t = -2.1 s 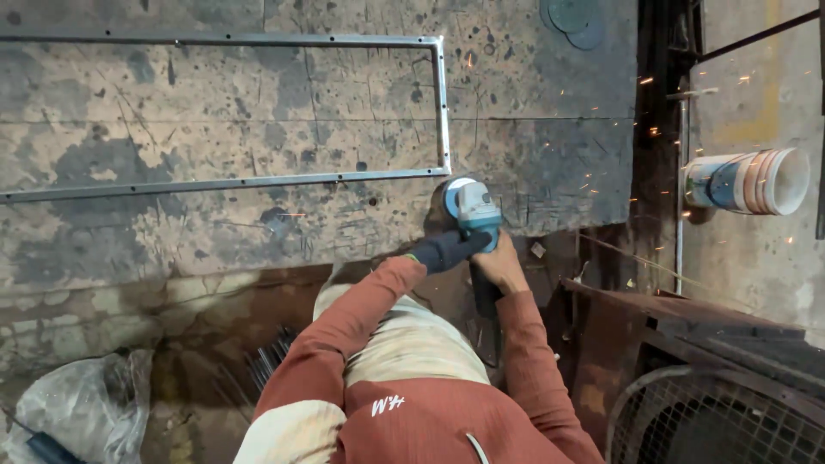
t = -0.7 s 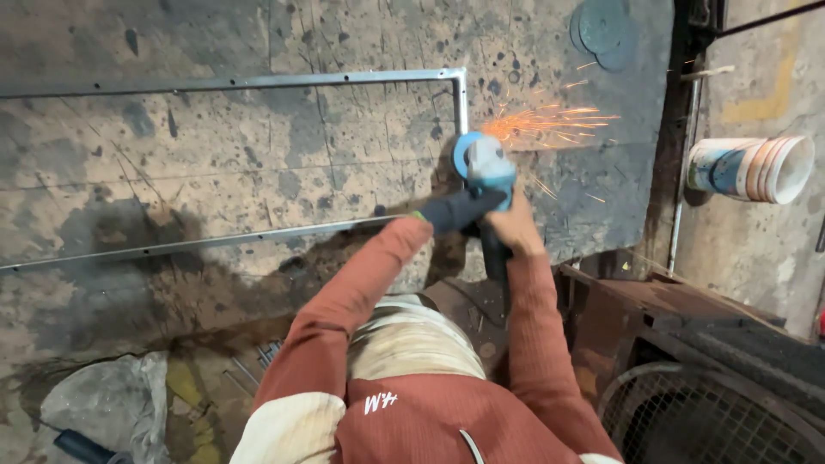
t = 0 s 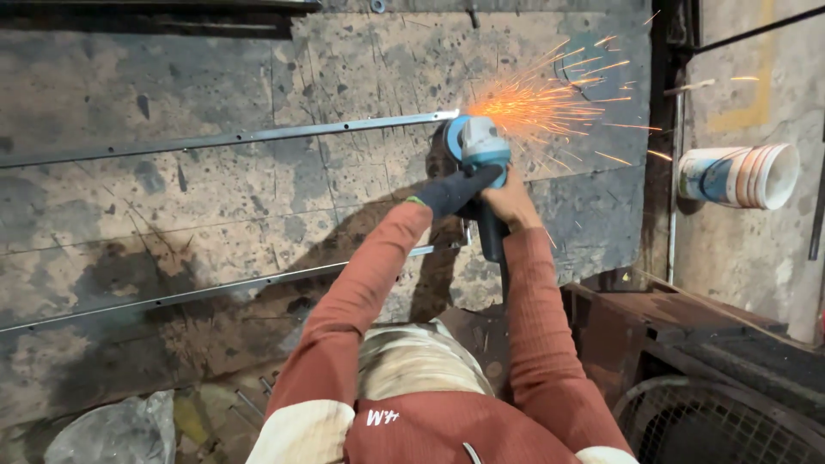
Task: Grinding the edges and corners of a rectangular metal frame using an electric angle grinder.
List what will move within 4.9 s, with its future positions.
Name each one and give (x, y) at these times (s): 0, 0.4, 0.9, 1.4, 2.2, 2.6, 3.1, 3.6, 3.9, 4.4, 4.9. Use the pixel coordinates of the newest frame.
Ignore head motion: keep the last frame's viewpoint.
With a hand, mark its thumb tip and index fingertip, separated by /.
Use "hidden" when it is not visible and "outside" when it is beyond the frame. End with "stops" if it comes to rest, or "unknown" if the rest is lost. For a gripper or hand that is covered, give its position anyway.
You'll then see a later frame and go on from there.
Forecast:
teal angle grinder with blue disc: (486, 162) (477, 144) (454, 140) (372, 153) (434, 183) (462, 245) (440, 231) (361, 237) (342, 244) (261, 254) (219, 273)
left hand: (497, 171)/(500, 183) (483, 153)/(488, 161) (451, 151)/(458, 161) (370, 162)/(382, 160) (446, 195)/(453, 191) (475, 263)/(479, 264) (448, 242)/(454, 248) (378, 244)/(387, 238) (361, 250)/(372, 243) (281, 262)/(291, 250) (243, 290)/(259, 279)
right hand: (480, 189)/(485, 167) (467, 167)/(484, 141) (442, 165)/(460, 135) (367, 180)/(383, 145) (421, 212)/(433, 181) (448, 271)/(462, 244) (427, 256)/(451, 225) (356, 269)/(369, 229) (332, 279)/(344, 242) (253, 291)/(267, 246) (200, 310)/(211, 267)

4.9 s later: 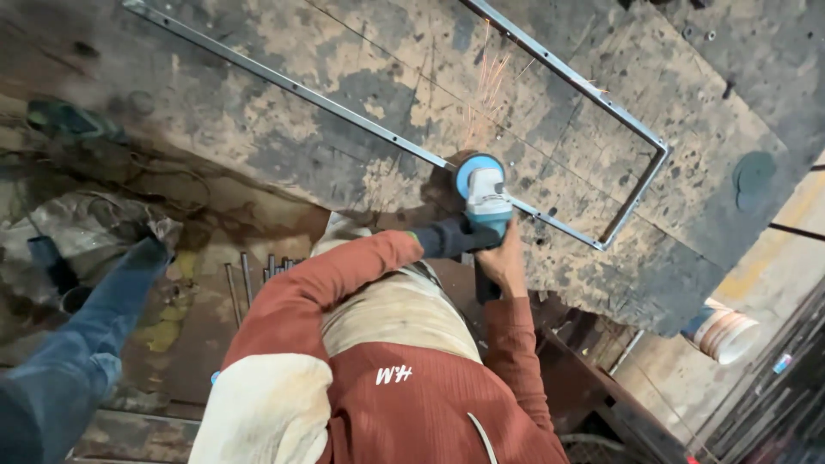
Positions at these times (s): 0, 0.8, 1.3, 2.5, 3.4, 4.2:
teal angle grinder with blue disc: (489, 214) (367, 67) (292, 44) (298, 100) (299, 110) (309, 112)
left hand: (493, 241)/(495, 235) (376, 81)/(390, 90) (332, 80)/(350, 92) (311, 128)/(323, 138) (323, 143)/(336, 135) (324, 148)/(337, 148)
right hand: (468, 238)/(498, 210) (356, 97)/(382, 69) (275, 70)/(312, 32) (272, 122)/(313, 86) (265, 127)/(287, 86) (277, 127)/(301, 98)

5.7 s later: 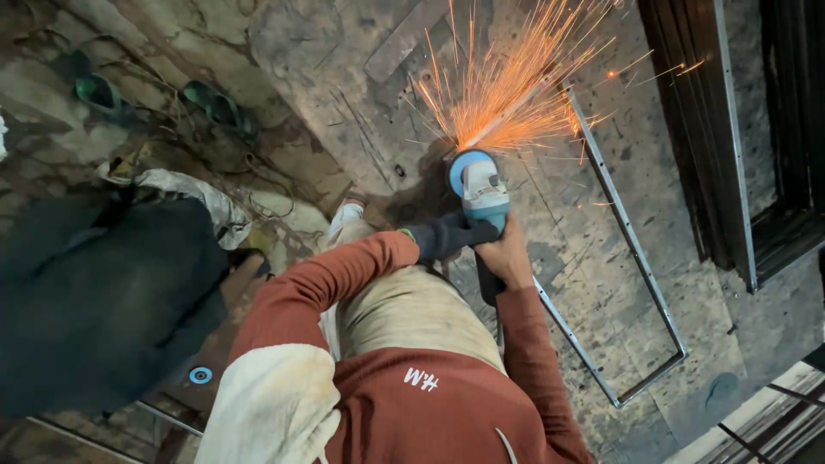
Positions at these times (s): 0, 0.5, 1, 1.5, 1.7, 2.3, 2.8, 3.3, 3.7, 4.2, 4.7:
teal angle grinder with blue disc: (486, 210) (491, 212) (491, 206) (492, 198) (497, 201) (486, 190) (488, 191) (480, 196) (476, 189) (481, 191) (473, 190)
left hand: (489, 234)/(495, 223) (493, 235)/(498, 232) (492, 236)/(501, 223) (494, 231)/(500, 225) (489, 232)/(496, 228) (489, 211)/(495, 202) (495, 221)/(496, 218) (489, 222)/(495, 215) (486, 216)/(486, 216) (459, 231)/(474, 221) (482, 219)/(489, 215)
right hand: (469, 235)/(488, 205) (471, 234)/(495, 201) (474, 229)/(494, 202) (472, 224)/(490, 198) (480, 230)/(498, 203) (466, 213)/(490, 183) (473, 220)/(491, 188) (470, 220)/(489, 190) (464, 217)/(483, 183) (465, 224)/(489, 190) (457, 221)/(475, 187)

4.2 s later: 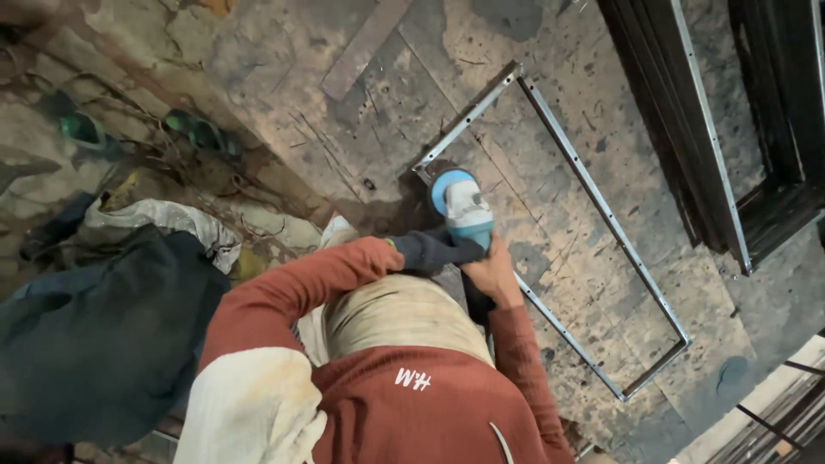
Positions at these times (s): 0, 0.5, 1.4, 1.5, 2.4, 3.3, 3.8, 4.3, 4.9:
teal angle grinder with blue disc: (470, 226) (463, 225) (461, 233) (458, 232) (465, 186) (471, 189) (451, 186) (457, 181) (447, 180)
left hand: (447, 263)/(462, 255) (471, 253)/(478, 249) (466, 259)/(475, 246) (467, 256)/(476, 244) (472, 211)/(477, 206) (473, 212)/(479, 210) (458, 205)/(463, 199) (462, 205)/(459, 205) (451, 199)/(454, 201)
right hand: (455, 257)/(479, 225) (447, 254)/(466, 222) (444, 251)/(461, 221) (442, 253)/(461, 225) (452, 214)/(471, 186) (452, 216)/(476, 186) (440, 223)/(458, 186) (442, 212)/(465, 178) (425, 199)/(453, 176)

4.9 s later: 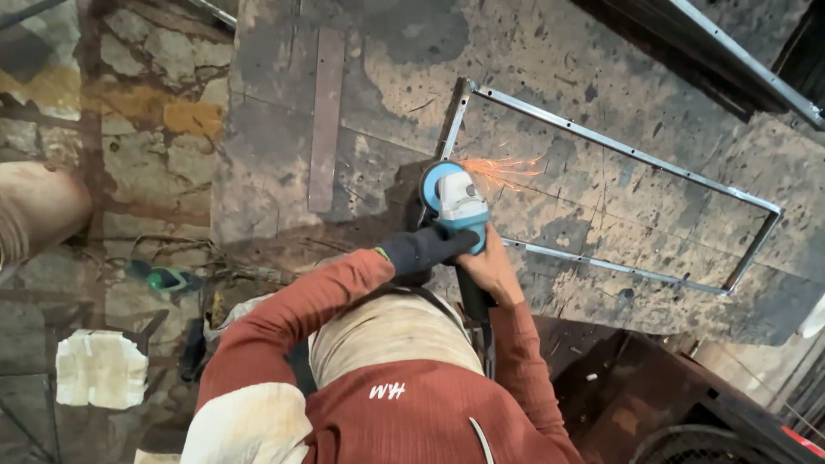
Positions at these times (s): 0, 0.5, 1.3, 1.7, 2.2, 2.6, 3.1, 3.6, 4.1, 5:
teal angle grinder with blue disc: (464, 222) (474, 175) (467, 176) (468, 178) (470, 173) (471, 176) (473, 176) (480, 184) (482, 175) (484, 174)
left hand: (474, 238)/(477, 234) (481, 190)/(483, 197) (473, 195)/(480, 188) (470, 195)/(474, 193) (474, 193)/(478, 187) (473, 195)/(478, 191) (476, 195)/(478, 193) (483, 199)/(491, 195) (488, 191)/(493, 191) (485, 191)/(488, 196)
right hand: (450, 250)/(469, 218) (460, 204)/(478, 176) (445, 203)/(469, 168) (449, 202)/(471, 175) (455, 203)/(474, 178) (456, 208)/(471, 181) (461, 207)/(470, 181) (463, 211)/(472, 187) (466, 203)/(482, 174) (472, 200)/(487, 172)

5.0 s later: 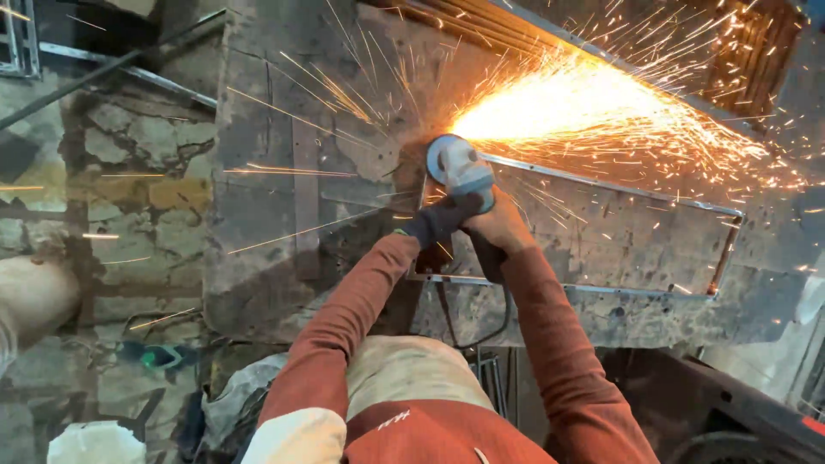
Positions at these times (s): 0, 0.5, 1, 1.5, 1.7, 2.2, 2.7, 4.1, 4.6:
teal angle grinder with blue disc: (469, 187) (465, 190) (475, 194) (473, 203) (476, 198) (469, 198) (470, 189) (467, 200) (473, 194)
right hand: (460, 217)/(468, 185) (456, 219)/(463, 190) (466, 229)/(475, 201) (458, 229)/(467, 190) (461, 228)/(468, 195) (455, 226)/(459, 200) (457, 224)/(458, 203) (459, 233)/(464, 205) (462, 227)/(467, 206)

